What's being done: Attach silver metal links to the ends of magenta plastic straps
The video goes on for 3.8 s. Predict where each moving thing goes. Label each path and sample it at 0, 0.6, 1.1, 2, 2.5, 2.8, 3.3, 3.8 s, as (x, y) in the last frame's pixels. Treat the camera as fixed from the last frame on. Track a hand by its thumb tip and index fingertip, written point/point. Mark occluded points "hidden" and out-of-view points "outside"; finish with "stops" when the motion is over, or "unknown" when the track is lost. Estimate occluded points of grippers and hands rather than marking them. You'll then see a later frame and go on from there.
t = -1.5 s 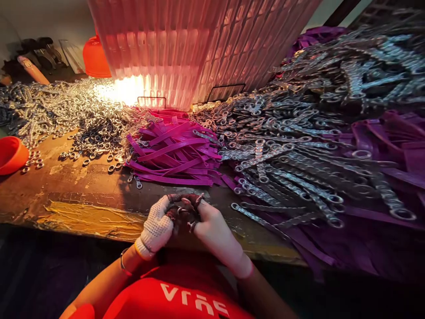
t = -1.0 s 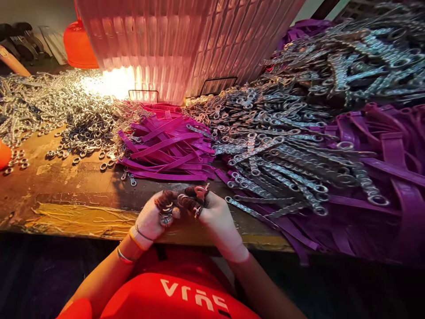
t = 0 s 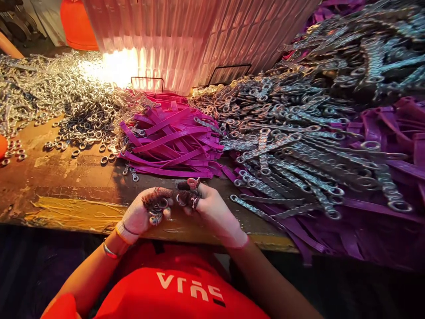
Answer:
magenta plastic strap: (171, 173) (171, 173) (171, 173) (158, 176) (152, 198) (152, 195) (152, 197) (156, 196)
silver metal link: (193, 197) (195, 203) (205, 220) (230, 204) hidden hidden hidden (220, 214)
silver metal link: (256, 210) (256, 210) (256, 210) (256, 210) (256, 210) (256, 210) (256, 210) (246, 202)
handful of silver rings: (156, 215) (170, 219) (181, 221) hidden hidden hidden hidden (173, 211)
left hand: (164, 194)/(171, 196) (181, 202)/(176, 209) (193, 198)/(191, 205) (197, 191)/(200, 191) (185, 207)/(190, 208) (187, 206)/(191, 213) (183, 208)/(189, 212) (174, 185)/(182, 203)
right hand: (179, 195)/(178, 189) (190, 205)/(179, 201) (198, 221)/(194, 221) (220, 206)/(207, 191) (210, 215)/(202, 212) (212, 213)/(201, 204) (202, 217)/(196, 215) (251, 211)/(245, 209)

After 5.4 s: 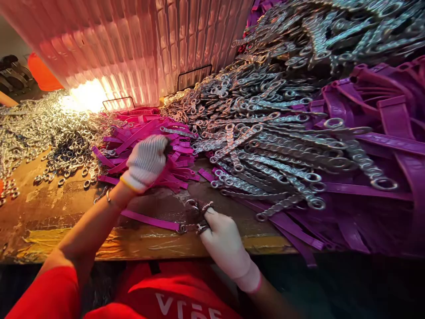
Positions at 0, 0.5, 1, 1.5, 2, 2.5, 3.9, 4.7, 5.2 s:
magenta plastic strap: (133, 159) (141, 172) (134, 211) (141, 206) (146, 218) stops
silver metal link: (203, 214) (199, 214) (224, 240) (214, 239) (227, 227) (212, 222) stops
silver metal link: (176, 132) (176, 132) (176, 132) (176, 132) (176, 132) (170, 131) (176, 224) (186, 216) (180, 223)
handful of silver rings: hidden hidden hidden hidden hidden (146, 216) (144, 245) hidden hidden
left hand: (168, 153)/(170, 152) (179, 179)/(178, 182) (167, 231)/(163, 236) (163, 235)/(163, 244) (120, 215)/(124, 213) (146, 198)/(156, 204) (168, 227)/(166, 234) (168, 179)/(167, 185) (169, 115)/(166, 110)
right hand: (203, 221)/(193, 221) (199, 216)/(182, 202) (183, 237)/(182, 236) (183, 240)/(179, 234) (191, 229)/(192, 226) (174, 134)/(171, 130) (179, 233)/(160, 222) (183, 217)/(179, 221) (186, 222)/(176, 219)

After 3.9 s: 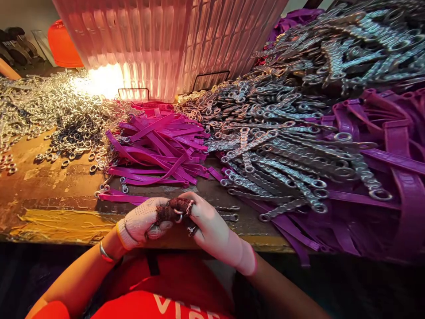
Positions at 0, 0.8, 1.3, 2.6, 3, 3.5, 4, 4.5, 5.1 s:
magenta plastic strap: hidden hidden (149, 124) (155, 176) (164, 181) (163, 185) (142, 197) (151, 209) hidden
silver metal link: (188, 213) (197, 207) (190, 213) hidden hidden hidden hidden (214, 218) hidden
silver metal link: hidden hidden hidden (252, 145) (252, 145) (252, 145) (252, 145) (235, 160) (185, 212)
handful of silver rings: (155, 229) hidden hidden hidden hidden hidden hidden (143, 206) (165, 225)
left hand: (182, 213)/(178, 221) (185, 168)/(182, 175) (186, 109)/(183, 104) (183, 201)/(179, 212) (175, 218)/(179, 219) (177, 219)/(178, 224) unknown
right hand: (190, 222)/(171, 210) (195, 208)/(189, 212) (196, 213)/(186, 209) (199, 223)/(186, 213) (200, 223)/(191, 218) (199, 225)/(192, 220) (197, 222)/(195, 220) (232, 165)/(227, 166) (191, 209)/(178, 197)

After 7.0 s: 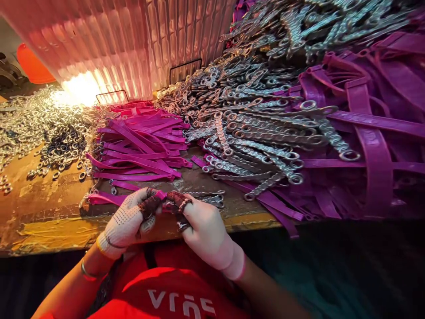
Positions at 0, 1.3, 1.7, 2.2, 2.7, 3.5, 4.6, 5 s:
magenta plastic strap: (127, 185) (134, 183) (139, 185) (137, 205) hidden hidden hidden hidden
silver metal link: (177, 208) hidden hidden (186, 205) (187, 202) hidden hidden hidden
silver metal link: hidden hidden hidden hidden (229, 153) (173, 204) (189, 198) hidden
left hand: (160, 196)/(159, 206) (161, 214)/(162, 220) (163, 214)/(165, 219) (110, 196)/(113, 189) (146, 202)/(152, 203) (157, 204)/(157, 192) (165, 185)/(170, 185) (163, 197)/(156, 211)
right hand: (184, 216)/(170, 204) (179, 217)/(171, 214) (176, 217)/(173, 218) (201, 197)/(200, 195) (225, 155)/(230, 162) (178, 206)/(158, 189) (196, 205)/(182, 191) (180, 209)/(174, 210)

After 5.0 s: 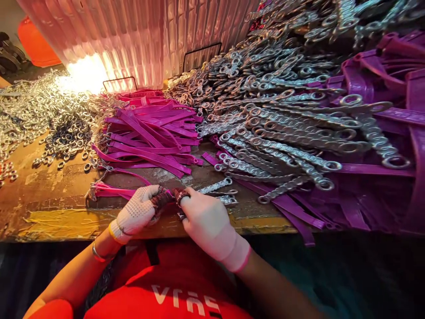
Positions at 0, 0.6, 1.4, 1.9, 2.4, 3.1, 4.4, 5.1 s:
magenta plastic strap: (141, 178) (137, 175) (137, 183) (130, 199) (130, 199) (130, 199) hidden hidden
magenta plastic strap: hidden hidden hidden hidden hidden hidden (134, 170) (134, 185)
silver metal link: hidden hidden hidden hidden hidden (174, 216) (191, 196) hidden
left hand: (172, 193)/(164, 207) (155, 209)/(170, 205) (161, 212)/(163, 219) unknown
right hand: (189, 207)/(182, 207) (187, 204)/(180, 204) (182, 217)/(182, 215) (246, 163)/(245, 159) unknown

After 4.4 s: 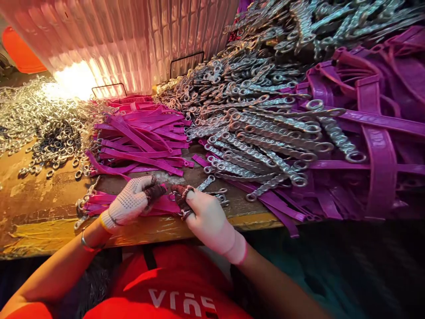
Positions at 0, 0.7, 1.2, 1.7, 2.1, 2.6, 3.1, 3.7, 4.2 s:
magenta plastic strap: (126, 177) (127, 192) (145, 203) (137, 206) hidden hidden hidden hidden hidden
magenta plastic strap: hidden hidden hidden hidden hidden hidden (134, 174) (137, 170) (129, 183)
silver metal link: (183, 199) hidden hidden (198, 207) hidden hidden hidden hidden hidden
silver metal link: hidden hidden hidden (230, 179) (173, 197) (176, 208) (173, 216) (192, 200) hidden
left hand: (165, 185)/(160, 195) (163, 207)/(164, 214) (118, 203)/(125, 204) (147, 197)/(148, 182) (156, 197)/(151, 179) (159, 205)/(161, 189) (166, 215)/(170, 205) (175, 174)/(179, 174) (161, 196)/(157, 212)
right hand: (187, 205)/(173, 193) (188, 211)/(181, 207) (194, 210)/(192, 207) (237, 166)/(228, 164) (167, 198)/(162, 183) (177, 213)/(156, 192) (180, 227)/(177, 229) (201, 205)/(190, 194) (184, 211)/(174, 207)

